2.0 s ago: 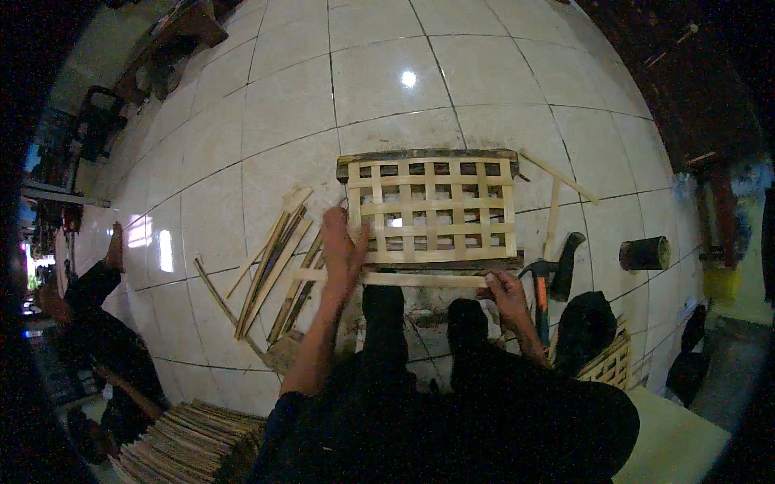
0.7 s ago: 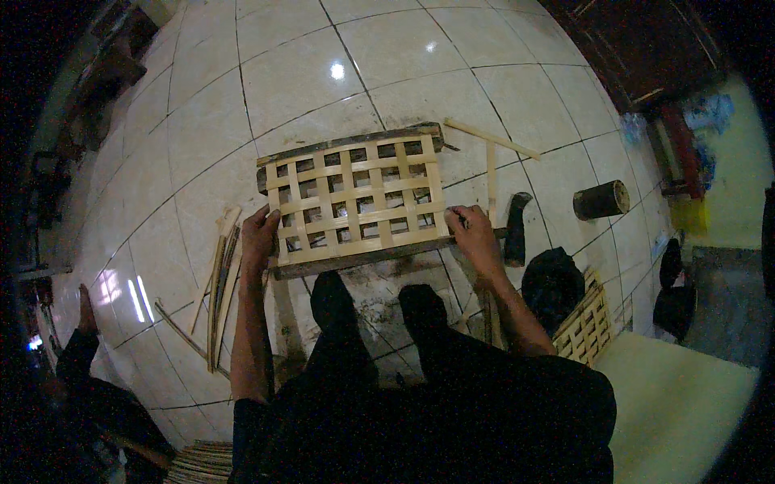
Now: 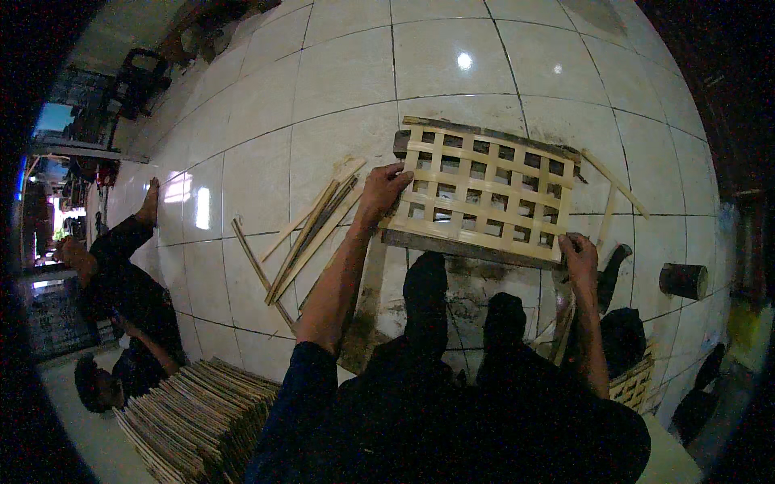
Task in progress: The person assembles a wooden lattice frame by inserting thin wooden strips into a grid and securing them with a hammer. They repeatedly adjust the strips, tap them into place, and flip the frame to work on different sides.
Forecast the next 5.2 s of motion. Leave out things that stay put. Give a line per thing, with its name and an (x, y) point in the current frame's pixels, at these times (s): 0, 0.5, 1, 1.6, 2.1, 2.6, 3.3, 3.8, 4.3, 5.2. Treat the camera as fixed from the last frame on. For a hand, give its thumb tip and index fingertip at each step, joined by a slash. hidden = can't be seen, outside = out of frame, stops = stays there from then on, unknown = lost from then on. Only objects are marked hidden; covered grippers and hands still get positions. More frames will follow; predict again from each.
bunch of loose bamboo strips: (310, 238) (310, 238) (310, 238) (310, 238) (310, 238) (310, 238) (310, 238) (314, 237) (310, 239) (289, 231)
left hand: (410, 176)/(411, 171) (406, 184)/(399, 176) (400, 204)/(402, 206) (401, 207)/(400, 211) (406, 207)/(404, 212) (407, 209)/(405, 209) (403, 213)/(396, 204) (316, 242)/(310, 238) (326, 242)/(324, 235) (314, 223)/(306, 217)

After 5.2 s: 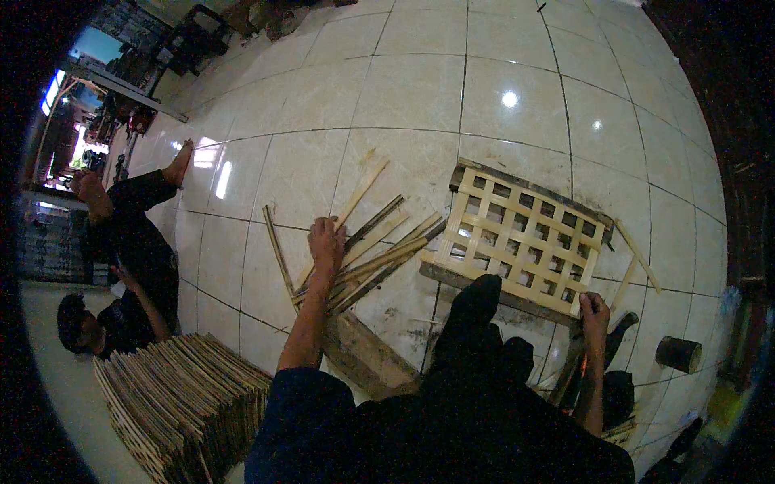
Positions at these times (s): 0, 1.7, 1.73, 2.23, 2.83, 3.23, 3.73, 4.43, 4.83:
bamboo edging strip with dark bark: (387, 258) (378, 269) (379, 269) (380, 272) (339, 234) (346, 237) (482, 269) (508, 276) (512, 276)
left hand: (344, 232)/(336, 224) (375, 264)/(374, 253) (379, 268)/(377, 257) (385, 266)/(381, 262) (327, 195)/(339, 193) (337, 203)/(352, 205) (497, 271)/(500, 262) (525, 293)/(533, 278) (530, 287)/(535, 276)

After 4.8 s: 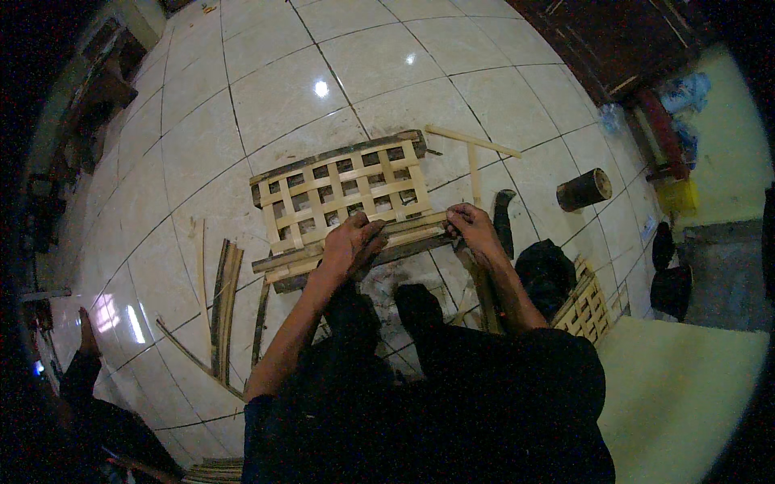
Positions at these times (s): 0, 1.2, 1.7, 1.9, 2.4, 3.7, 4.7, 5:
bamboo edging strip with dark bark: (351, 241) (358, 253) (357, 251) (358, 251) stops
left hand: (381, 238)/(380, 226) (382, 255)/(384, 236) (381, 255)/(386, 236) (381, 255)/(386, 236) (380, 255)/(384, 238) (426, 247)/(427, 226) stops
right hand: (450, 215)/(447, 215) (448, 228)/(451, 227) (447, 226)/(449, 224) (450, 225)/(451, 226) (406, 268)/(405, 252) (544, 284)/(548, 277) (548, 284)/(555, 278) (548, 285)/(557, 278)

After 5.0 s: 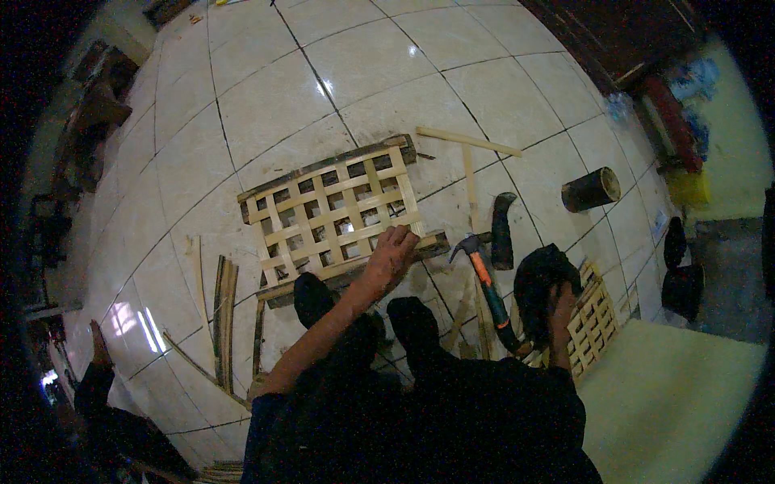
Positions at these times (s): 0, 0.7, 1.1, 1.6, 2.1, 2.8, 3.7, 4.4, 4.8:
claw hammer with orange and black handle: (486, 282) (486, 282) (486, 282) (486, 282) (486, 282) (485, 274) (458, 274) (456, 268) (452, 267)
right hand: (553, 287)/(562, 280) (544, 281)/(547, 277) (444, 246)/(448, 241) (430, 242)/(432, 237) (427, 248)/(426, 240) (486, 286)/(491, 280) (460, 281)/(463, 282) (456, 277)/(459, 277) (452, 276)/(457, 275)

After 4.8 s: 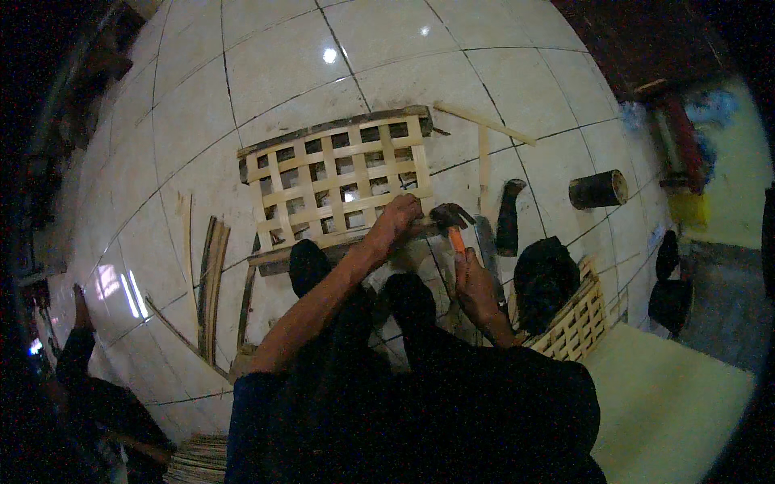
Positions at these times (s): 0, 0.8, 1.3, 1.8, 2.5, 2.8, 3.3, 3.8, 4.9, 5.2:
bamboo edging strip with dark bark: (351, 235) (352, 237) (360, 241) (367, 236) (355, 232) (347, 239) stops
claw hammer with orange and black handle: (460, 248) (459, 252) (461, 286) stops
left hand: (416, 229)/(418, 213) (424, 229)/(421, 214) (413, 227)/(418, 209) (361, 242)/(363, 228) (339, 226)/(337, 216) (363, 241)/(359, 223) (396, 254)/(395, 237) (326, 248)/(323, 236) (277, 204)/(279, 201) (278, 209)/(279, 207)
right hand: (458, 258)/(463, 257) (455, 265)/(457, 258) (459, 295)/(459, 289) (532, 274)/(535, 273) (549, 281)/(554, 280) (554, 273)/(559, 270) (406, 244)/(410, 242) (375, 246)/(378, 229) (392, 211)/(385, 202) (389, 223)/(381, 212)

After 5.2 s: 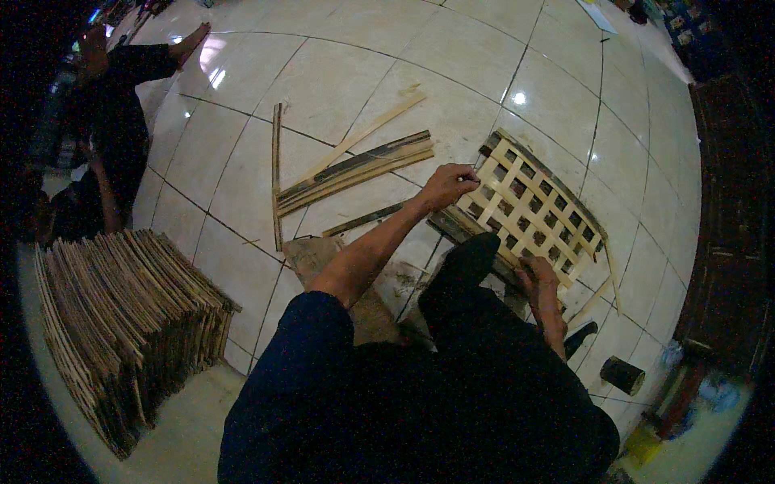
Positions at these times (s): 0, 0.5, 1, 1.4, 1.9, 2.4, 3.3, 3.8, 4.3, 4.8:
claw hammer with orange and black handle: (519, 355) (519, 355) (519, 355) (512, 352) (546, 310) (493, 264) (496, 258) (498, 259) (487, 257) (499, 263)
left hand: (476, 186)/(473, 184) (470, 191)/(467, 189) (464, 186)/(461, 180) (445, 210)/(447, 203) (445, 226)/(449, 218) (445, 228)/(450, 219) (435, 228)/(445, 207) (427, 224)/(444, 214) (435, 218)/(445, 207) (441, 213)/(442, 210)
right hand: (520, 271)/(524, 261) (517, 274)/(522, 263) (532, 302)/(540, 290) (506, 354)/(520, 345) (541, 318)/(542, 308) (489, 272)/(490, 265) (493, 265)/(488, 258) (494, 269)/(491, 269) (482, 266)/(483, 260) (485, 263)/(487, 256)

